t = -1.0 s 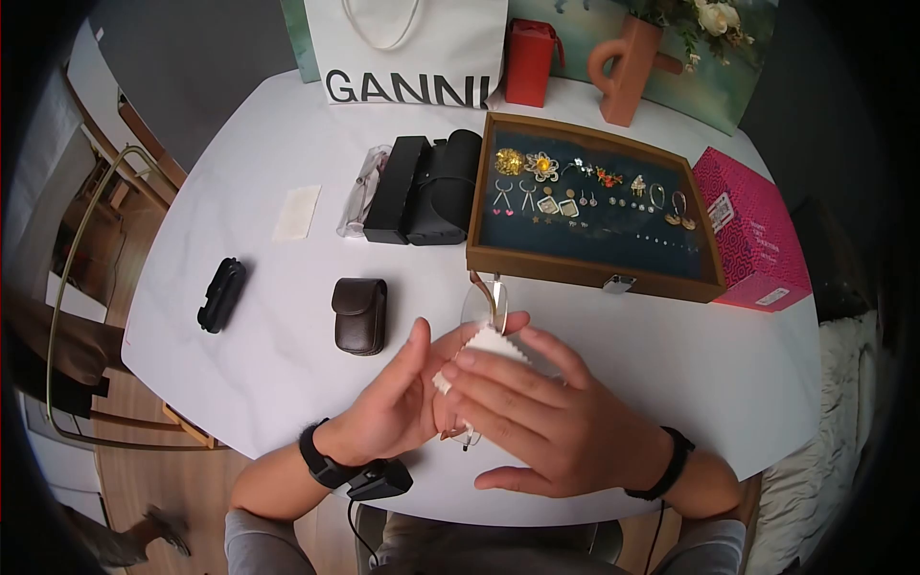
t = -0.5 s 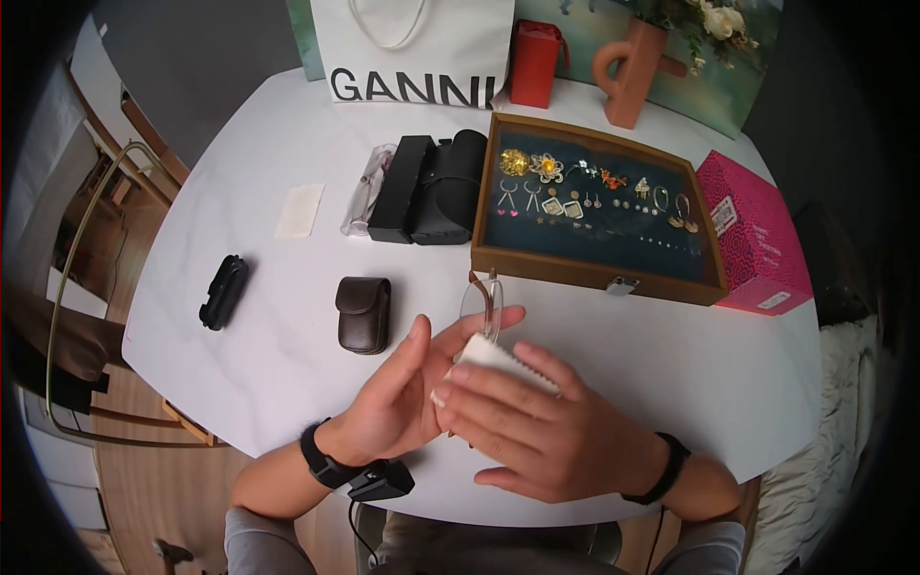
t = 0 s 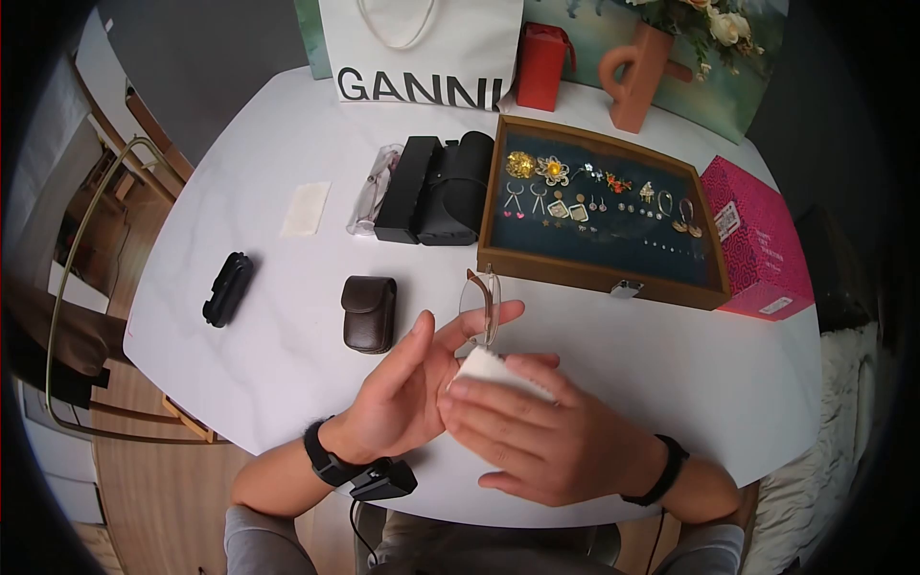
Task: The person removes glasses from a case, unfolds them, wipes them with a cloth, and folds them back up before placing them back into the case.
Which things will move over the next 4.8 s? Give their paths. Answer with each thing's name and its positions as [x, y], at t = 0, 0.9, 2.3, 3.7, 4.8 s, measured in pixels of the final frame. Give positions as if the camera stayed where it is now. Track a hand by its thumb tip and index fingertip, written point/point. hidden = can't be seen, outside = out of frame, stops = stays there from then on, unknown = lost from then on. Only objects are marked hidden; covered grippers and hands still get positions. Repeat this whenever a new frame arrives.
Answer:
folding metal-framed glasses: [479, 345] [475, 345] [486, 342] [496, 342] [492, 375]
white cleaning cloth: [497, 381] [491, 379] [484, 403] [497, 412] [490, 411]
left hand: [423, 298]/[517, 311] [418, 297]/[510, 301] [429, 311]/[506, 308] [414, 315]/[526, 328] [433, 316]/[528, 329]
right hand: [489, 478]/[469, 419] [491, 482]/[474, 415] [495, 458]/[482, 395] [494, 462]/[482, 399] [490, 461]/[492, 372]

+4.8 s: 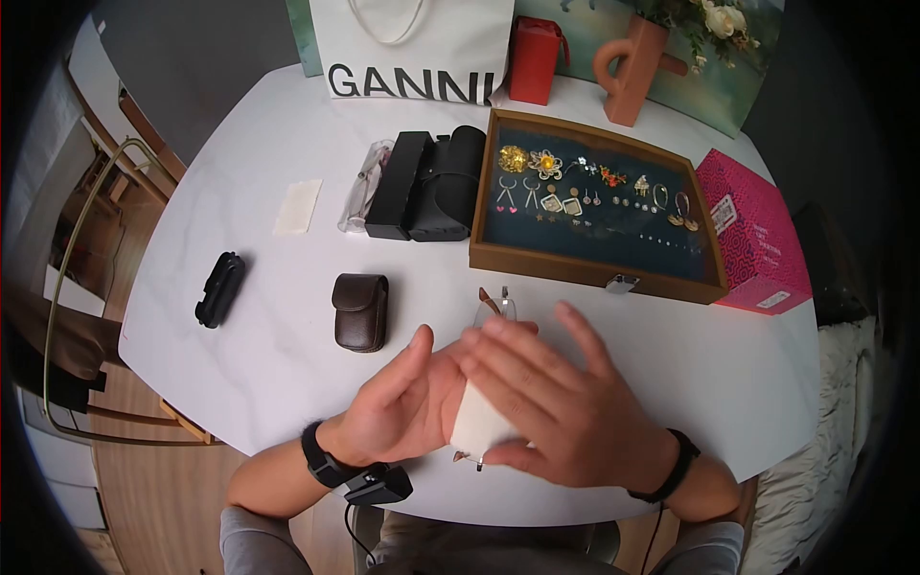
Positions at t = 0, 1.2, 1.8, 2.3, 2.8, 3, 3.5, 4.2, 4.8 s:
folding metal-framed glasses: [484, 374] [478, 417] [451, 354] [446, 359] [427, 366] [436, 380] [484, 430] [547, 366] [509, 429]
white cleaning cloth: [483, 410] [488, 404] [464, 387] [458, 395] [486, 407] [498, 412] [535, 425] [624, 390] [562, 447]
brown leather glasses case: [359, 312] [359, 312] [359, 312] [359, 312] [359, 312] [359, 312] [359, 312] [370, 309] [486, 340]
left hand: [423, 314]/[521, 325] [422, 323]/[525, 359] [376, 283]/[475, 271] [442, 358]/[480, 296] [409, 378]/[452, 296] [416, 401]/[491, 309] [471, 475]/[519, 430] [367, 317]/[358, 264] [485, 290]/[472, 314]
right hand: [484, 461]/[485, 370] [494, 440]/[501, 353] [480, 452]/[461, 422] [490, 458]/[477, 438] [490, 457]/[498, 434] [506, 448]/[518, 433] [514, 439]/[513, 386] [577, 376]/[583, 349] [534, 413]/[512, 398]

